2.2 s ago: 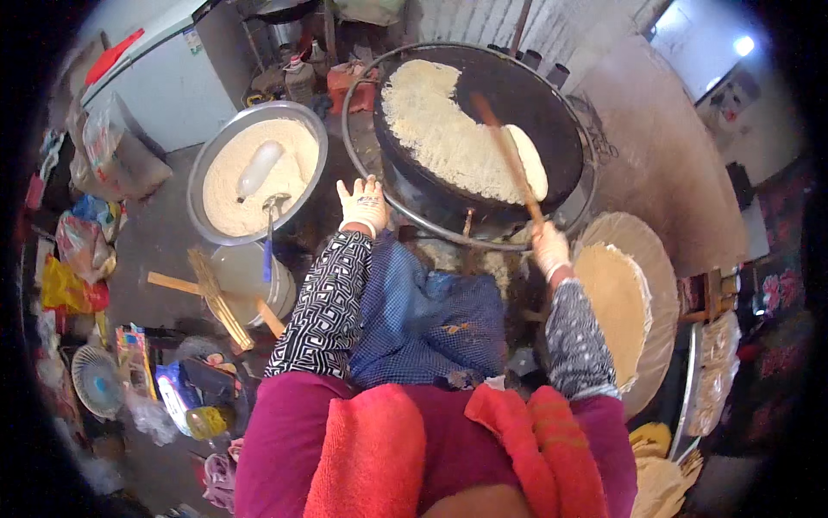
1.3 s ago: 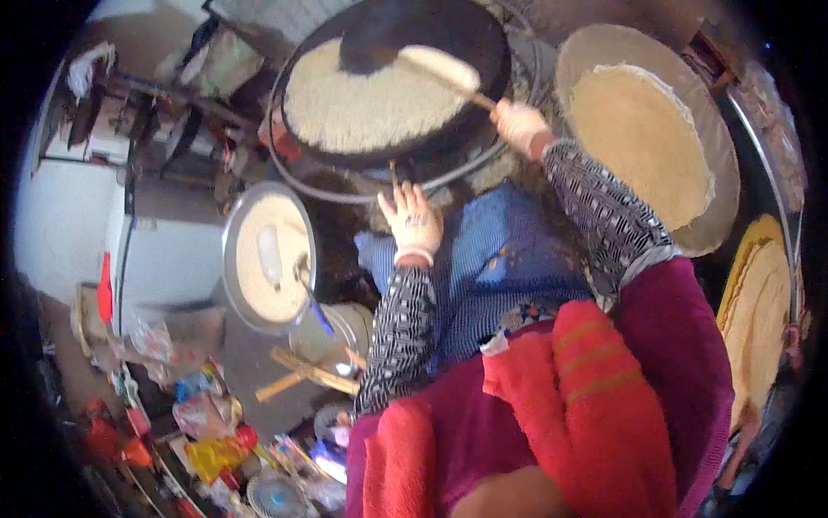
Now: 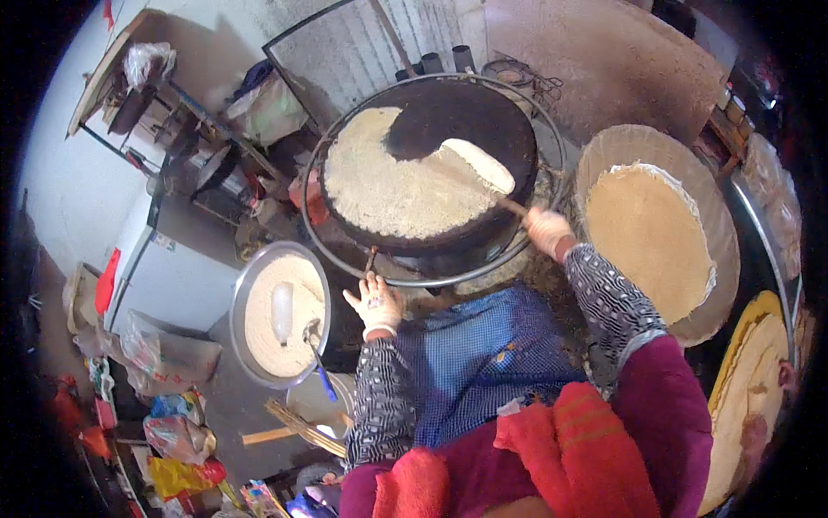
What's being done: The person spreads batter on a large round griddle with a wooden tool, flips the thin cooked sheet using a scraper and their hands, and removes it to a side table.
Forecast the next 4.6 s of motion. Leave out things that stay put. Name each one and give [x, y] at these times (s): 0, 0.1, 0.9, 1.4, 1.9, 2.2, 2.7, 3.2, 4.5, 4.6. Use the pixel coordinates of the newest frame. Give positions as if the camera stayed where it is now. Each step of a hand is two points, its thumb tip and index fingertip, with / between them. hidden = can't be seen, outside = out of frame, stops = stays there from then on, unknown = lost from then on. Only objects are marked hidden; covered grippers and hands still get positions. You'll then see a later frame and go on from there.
narrow wooden spreading stick: [476, 188] [484, 161] [454, 200] [482, 152] [497, 148] [473, 175] [504, 155] [479, 166] [490, 155] [491, 153]
large round griddle with ring handle: [430, 162] [431, 157] [418, 172] [420, 171] [418, 171] [413, 176] [423, 169] [431, 162] stops
lump of pale dough: [480, 164] [490, 155] [482, 159] [491, 150] [499, 141] [490, 147] [496, 143] [490, 152] [498, 151] [498, 150]
left hand: [396, 295]/[377, 278] [392, 288]/[374, 272] [442, 297]/[423, 275] [424, 287]/[406, 268] [391, 275]/[383, 260] [428, 273]/[414, 262] [438, 283]/[431, 264] [420, 286]/[404, 269] [444, 287]/[428, 266] [439, 288]/[422, 266]
right hand: [527, 219]/[536, 220] [532, 204]/[541, 206] [525, 231]/[532, 226] [533, 194]/[542, 193] [551, 187]/[561, 186] [539, 210]/[548, 208] [546, 192]/[556, 193] [538, 198]/[547, 200] stops

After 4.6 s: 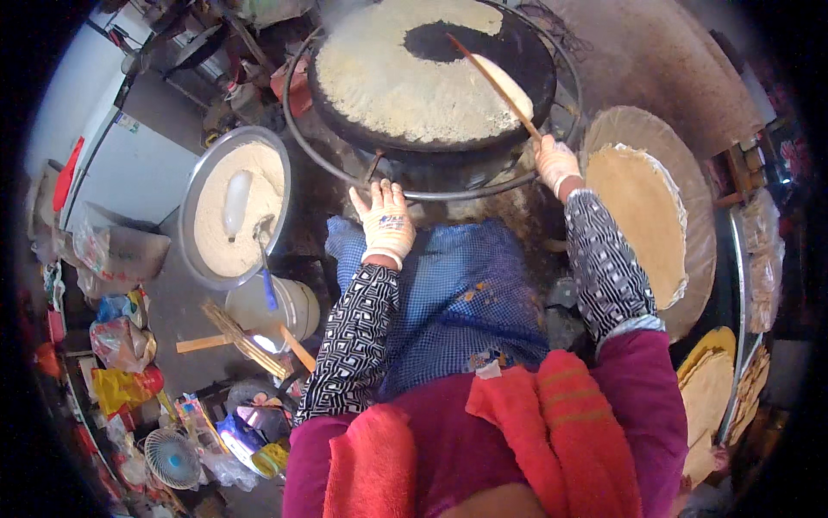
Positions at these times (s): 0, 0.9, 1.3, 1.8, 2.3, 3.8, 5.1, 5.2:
narrow wooden spreading stick: [497, 87] [495, 88] [485, 95] [513, 98] [482, 110] [481, 100] [465, 131] [477, 160]
large round griddle with ring handle: [432, 70] [419, 79] [432, 70] [453, 73] [452, 76] [429, 88] [455, 78] [448, 77]
lump of pale dough: [506, 85] [502, 88] [493, 88] [511, 87] [507, 96] [498, 95] [474, 106] [465, 108]
left hand: [404, 212]/[391, 185] [431, 214]/[415, 188] [404, 218]/[389, 187] [385, 210]/[372, 183] [405, 203]/[389, 181] [447, 219]/[437, 193] [408, 212]/[408, 188] [399, 210]/[394, 188]
right hand: [537, 146]/[544, 148] [539, 146]/[546, 148] [528, 149]/[534, 151] [544, 146]/[549, 149] [533, 163]/[541, 165] [532, 161]/[542, 164] [533, 192]/[540, 192] [549, 228]/[558, 226]

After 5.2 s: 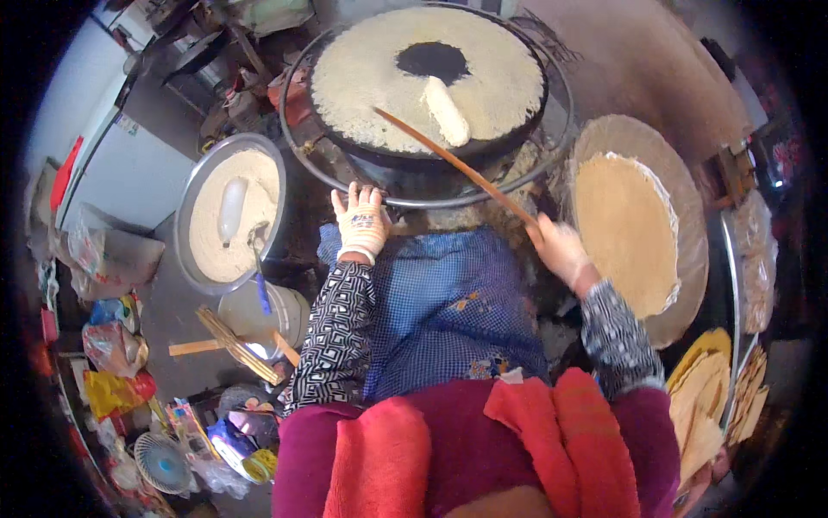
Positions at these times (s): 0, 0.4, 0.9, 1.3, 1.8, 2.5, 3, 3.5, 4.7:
narrow wooden spreading stick: [458, 163] [455, 137] [463, 110] [457, 105] [467, 94] [462, 98] [466, 94] [473, 91] [505, 98]
large round griddle with ring handle: [428, 82] [428, 80] [413, 82] [412, 85] [405, 91] [412, 80] [362, 91] [362, 91] [454, 83]
lump of pale dough: [446, 113] [433, 105] [440, 86] [433, 77] [439, 69] [435, 64] [433, 60] [442, 58] [471, 56]
left hand: [381, 213]/[376, 192] [434, 227]/[426, 199] [384, 210]/[378, 188] [361, 203]/[349, 179] [402, 213]/[395, 189] [352, 203]/[332, 183] [516, 451]/[589, 320] [549, 267]/[565, 219] [360, 187]/[360, 186]
right hand: [531, 231]/[540, 229] [524, 192]/[533, 193] [521, 163]/[531, 165] [514, 155]/[524, 157] [520, 147]/[532, 151] [513, 148]/[524, 150] [514, 146]/[523, 150] [520, 142]/[531, 146] [554, 146]/[561, 148]

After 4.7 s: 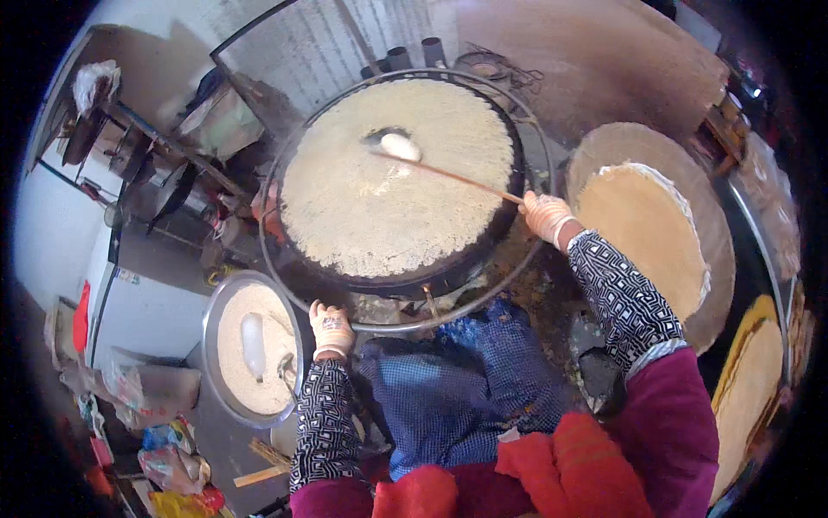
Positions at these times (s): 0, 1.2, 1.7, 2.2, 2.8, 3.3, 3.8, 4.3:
narrow wooden spreading stick: [453, 176] [401, 207] [443, 244] [411, 247] [434, 261] [469, 215] [404, 257] [391, 228]
metal ladle with blue handle: [288, 382] [288, 382] [304, 404] [266, 346] [391, 205] [322, 281] [299, 392] [305, 387]
lump of pale dough: [400, 146] [354, 173] [383, 185] [369, 185] [399, 176] [300, 242] [283, 373] [287, 368]
left hand: [343, 320]/[344, 317] [372, 385]/[352, 367] [326, 432]/[306, 417] [301, 395]/[278, 379] [415, 253]/[392, 234] [331, 319]/[340, 318] [308, 401]/[310, 400] [325, 328]/[310, 301]
right hand: [522, 208]/[532, 204] [448, 267]/[445, 252] [464, 322]/[461, 301] [441, 310]/[436, 292] [455, 330]/[450, 311] [514, 288]/[503, 271] [499, 303]/[481, 289] [452, 280]/[446, 264]

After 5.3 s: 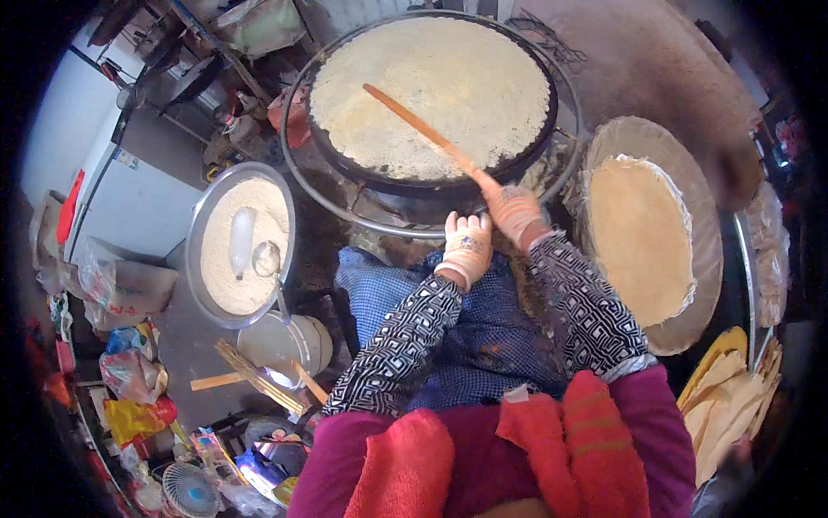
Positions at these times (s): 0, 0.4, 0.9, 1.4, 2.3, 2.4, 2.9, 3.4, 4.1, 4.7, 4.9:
narrow wooden spreading stick: [427, 132] [476, 116] [500, 127] [414, 163] [541, 66] [544, 65] [508, 111] [437, 164] [289, 363] hidden hidden
large round griddle with ring handle: [432, 101] [436, 100] [438, 100] [432, 102] [442, 112] [445, 115] [440, 104] [427, 105] stops
wide curved wooden scraper: [310, 383] [310, 383] [310, 383] [310, 383] [310, 383] [310, 383] [310, 383] [310, 383] [316, 389] [285, 416] [309, 289]
left hand: [482, 248]/[480, 222] [376, 239]/[366, 208] [442, 243]/[430, 228] [459, 247]/[451, 229] [318, 205]/[319, 205] [316, 198]/[318, 199] [359, 220]/[355, 217] [465, 378]/[462, 364] [463, 369]/[468, 352] [459, 365]/[469, 353] [456, 357]/[462, 347]
right hand: [495, 197]/[483, 170] [504, 182]/[500, 167] [540, 190]/[531, 165] [467, 235]/[462, 215] [570, 116]/[565, 104] [573, 110]/[569, 101] [546, 185]/[541, 167] [471, 236]/[467, 207] [320, 376]/[333, 374] [502, 452]/[467, 443] [473, 370]/[443, 349]

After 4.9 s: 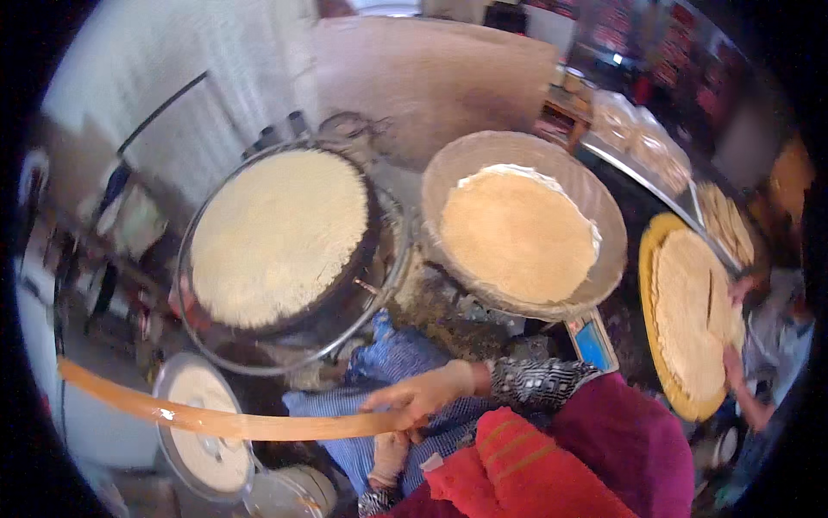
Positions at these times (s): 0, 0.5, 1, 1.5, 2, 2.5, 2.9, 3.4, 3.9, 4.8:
wide curved wooden scraper: [233, 423] [342, 270] [357, 283] [254, 335] [369, 275] [281, 298] [279, 355] [330, 320] [322, 296] [255, 367]
left hand: [409, 431]/[410, 421] [376, 359]/[354, 328] [354, 289]/[338, 254] [252, 339]/[227, 314] [369, 280]/[349, 236] [284, 302]/[261, 275] [291, 367]/[250, 331] [334, 330]/[305, 293] [335, 314]/[300, 268] [255, 376]/[220, 357]
right hand: [396, 430]/[371, 428] [446, 367]/[439, 346] [426, 354]/[417, 337] [327, 375]/[316, 355] [436, 365]/[433, 341] [356, 350]/[347, 338] [391, 406]/[377, 381] [423, 388]/[411, 369] [433, 386]/[425, 358] [352, 392]/[337, 374]

